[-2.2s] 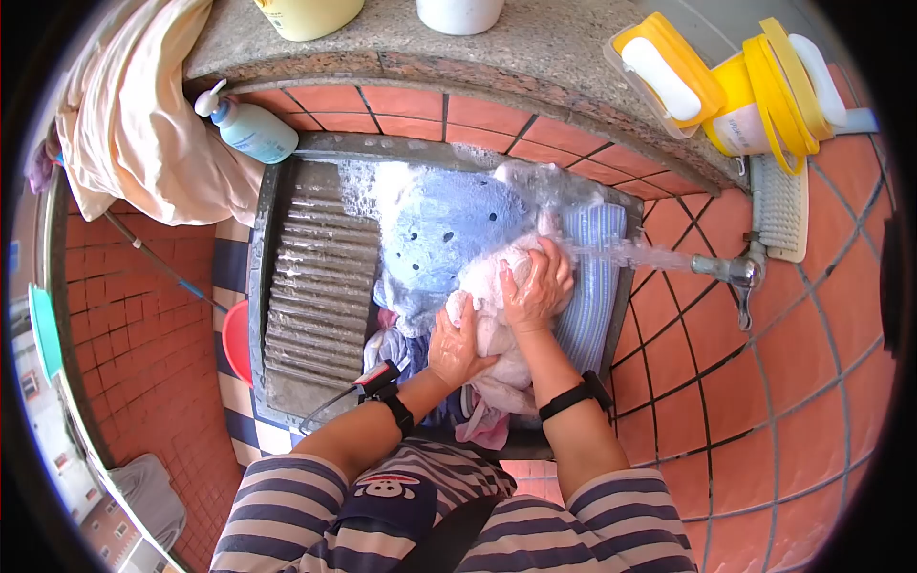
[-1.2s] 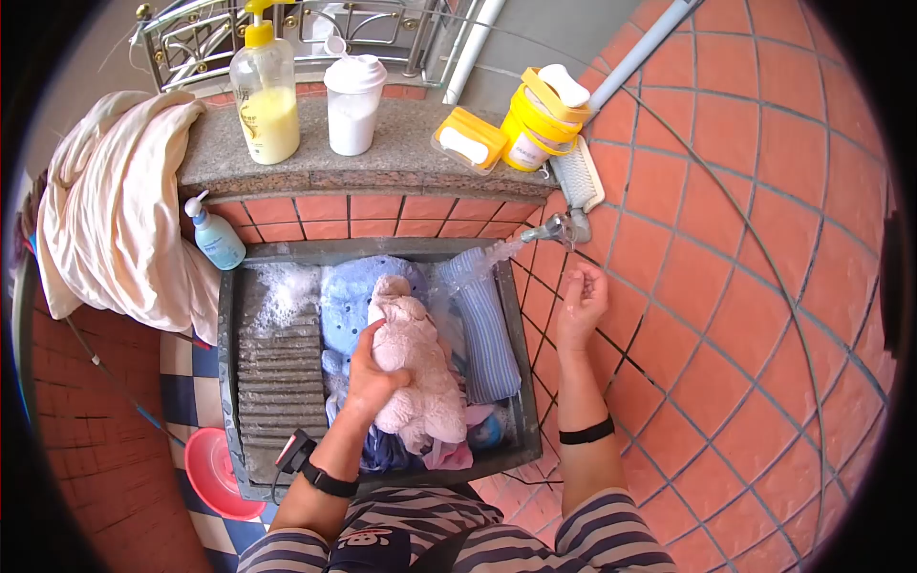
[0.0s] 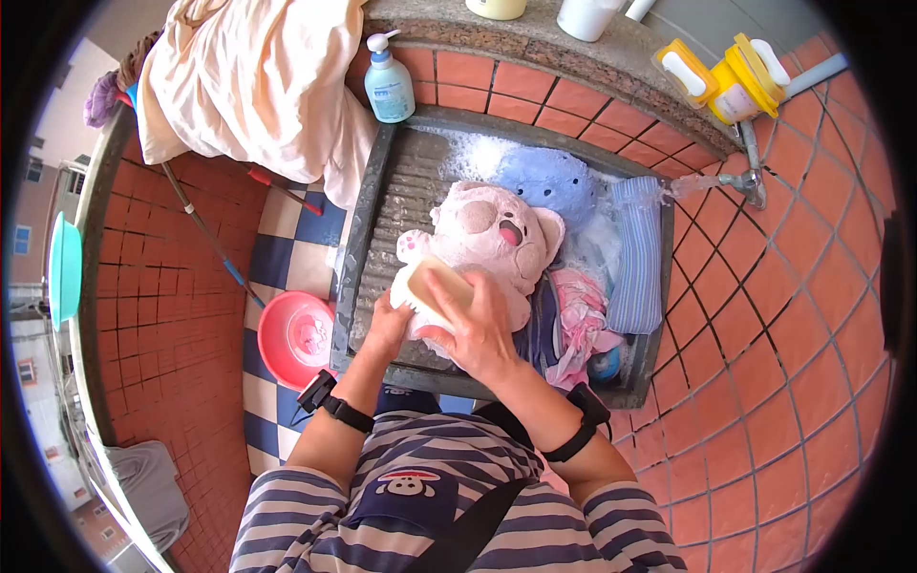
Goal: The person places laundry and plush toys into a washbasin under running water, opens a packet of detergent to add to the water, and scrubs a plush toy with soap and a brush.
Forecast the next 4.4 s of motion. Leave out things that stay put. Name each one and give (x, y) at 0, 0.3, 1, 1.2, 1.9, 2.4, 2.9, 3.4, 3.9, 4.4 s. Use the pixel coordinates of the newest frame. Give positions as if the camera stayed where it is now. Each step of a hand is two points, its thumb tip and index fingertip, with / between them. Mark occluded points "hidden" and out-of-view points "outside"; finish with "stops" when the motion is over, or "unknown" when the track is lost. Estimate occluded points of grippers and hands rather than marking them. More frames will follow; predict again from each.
pink plush bear: (480, 258) (470, 272) (484, 270) (483, 271) (583, 288) (572, 286) (577, 278) (550, 299) (594, 272) (560, 273)
cream scrub brush: (437, 291) (571, 238) (590, 269) (588, 261) (657, 242) (605, 233) (603, 235) (619, 349) (681, 275) (563, 253)
left hand: (416, 289)/(414, 281) (419, 302)/(417, 288) (490, 223)/(438, 186) (491, 208)/(445, 201) (565, 283)/(550, 259) (555, 268)/(541, 258) (540, 247)/(535, 239) (531, 234)/(503, 224) (489, 230)/(517, 232) (490, 263)/(491, 267)
right hand: (422, 329)/(429, 274) (537, 255)/(549, 223) (580, 274)/(595, 252) (582, 263)/(589, 253) (665, 230)/(665, 213) (601, 236)/(606, 213) (604, 233)/(614, 220) (632, 326)/(615, 328) (696, 267)/(682, 245) (558, 270)/(565, 231)

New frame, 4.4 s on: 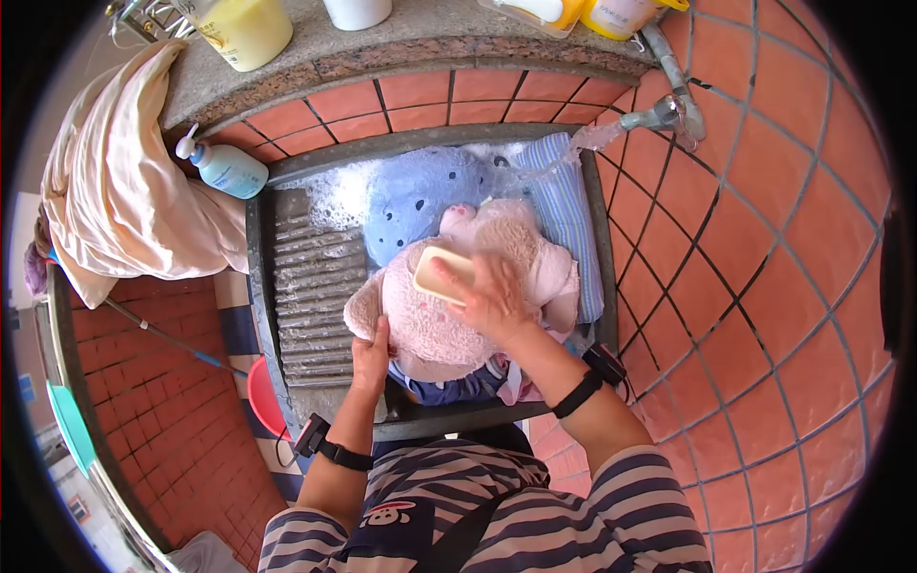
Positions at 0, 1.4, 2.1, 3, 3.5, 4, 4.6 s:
pink plush bear: (466, 291) (464, 308) (465, 297) (478, 281) (446, 265) (436, 277) (433, 270)
cream scrub brush: (451, 278) (429, 289) (539, 226) (568, 244) (439, 306) (470, 224) (527, 258)
left hand: (381, 311)/(389, 311) (407, 357)/(408, 347) (449, 382)/(410, 322) (434, 329)/(426, 290) (362, 300)/(375, 297) (375, 306)/(372, 307) (294, 329)/(356, 333)
right hand: (451, 299)/(436, 260) (456, 286)/(452, 241) (537, 239)/(531, 204) (559, 251)/(579, 222) (428, 340)/(437, 283) (453, 243)/(471, 196) (509, 263)/(527, 227)

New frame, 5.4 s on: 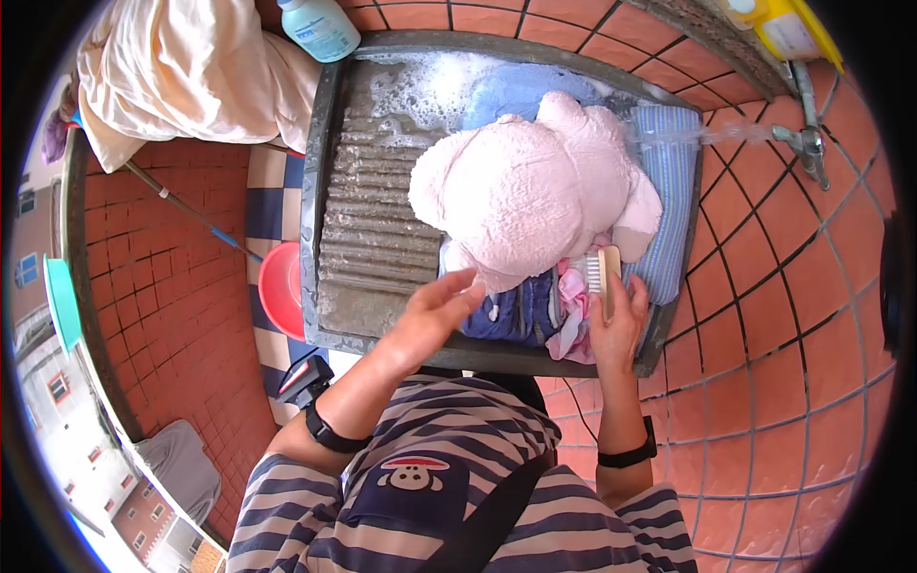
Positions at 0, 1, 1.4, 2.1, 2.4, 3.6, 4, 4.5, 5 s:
metal tap lever: (820, 168) (820, 168) (827, 166) (821, 197) (821, 197) hidden hidden hidden hidden
left hand: (478, 285)/(474, 269) (521, 318)/(475, 281) (512, 329)/(470, 280) (342, 422)/(332, 416) (351, 463)/(354, 461) (339, 517)/(352, 517) (306, 528)/(309, 527) (337, 543)/(336, 543) (338, 567)/(338, 565)
right hand: (594, 295)/(616, 273) (784, 149)/(771, 152) (822, 162)/(810, 154) (618, 198)/(618, 174) (340, 313)/(353, 303) (236, 449)/(233, 440) (244, 481)/(243, 473) (273, 529)/(272, 524) (279, 527)/(276, 522)

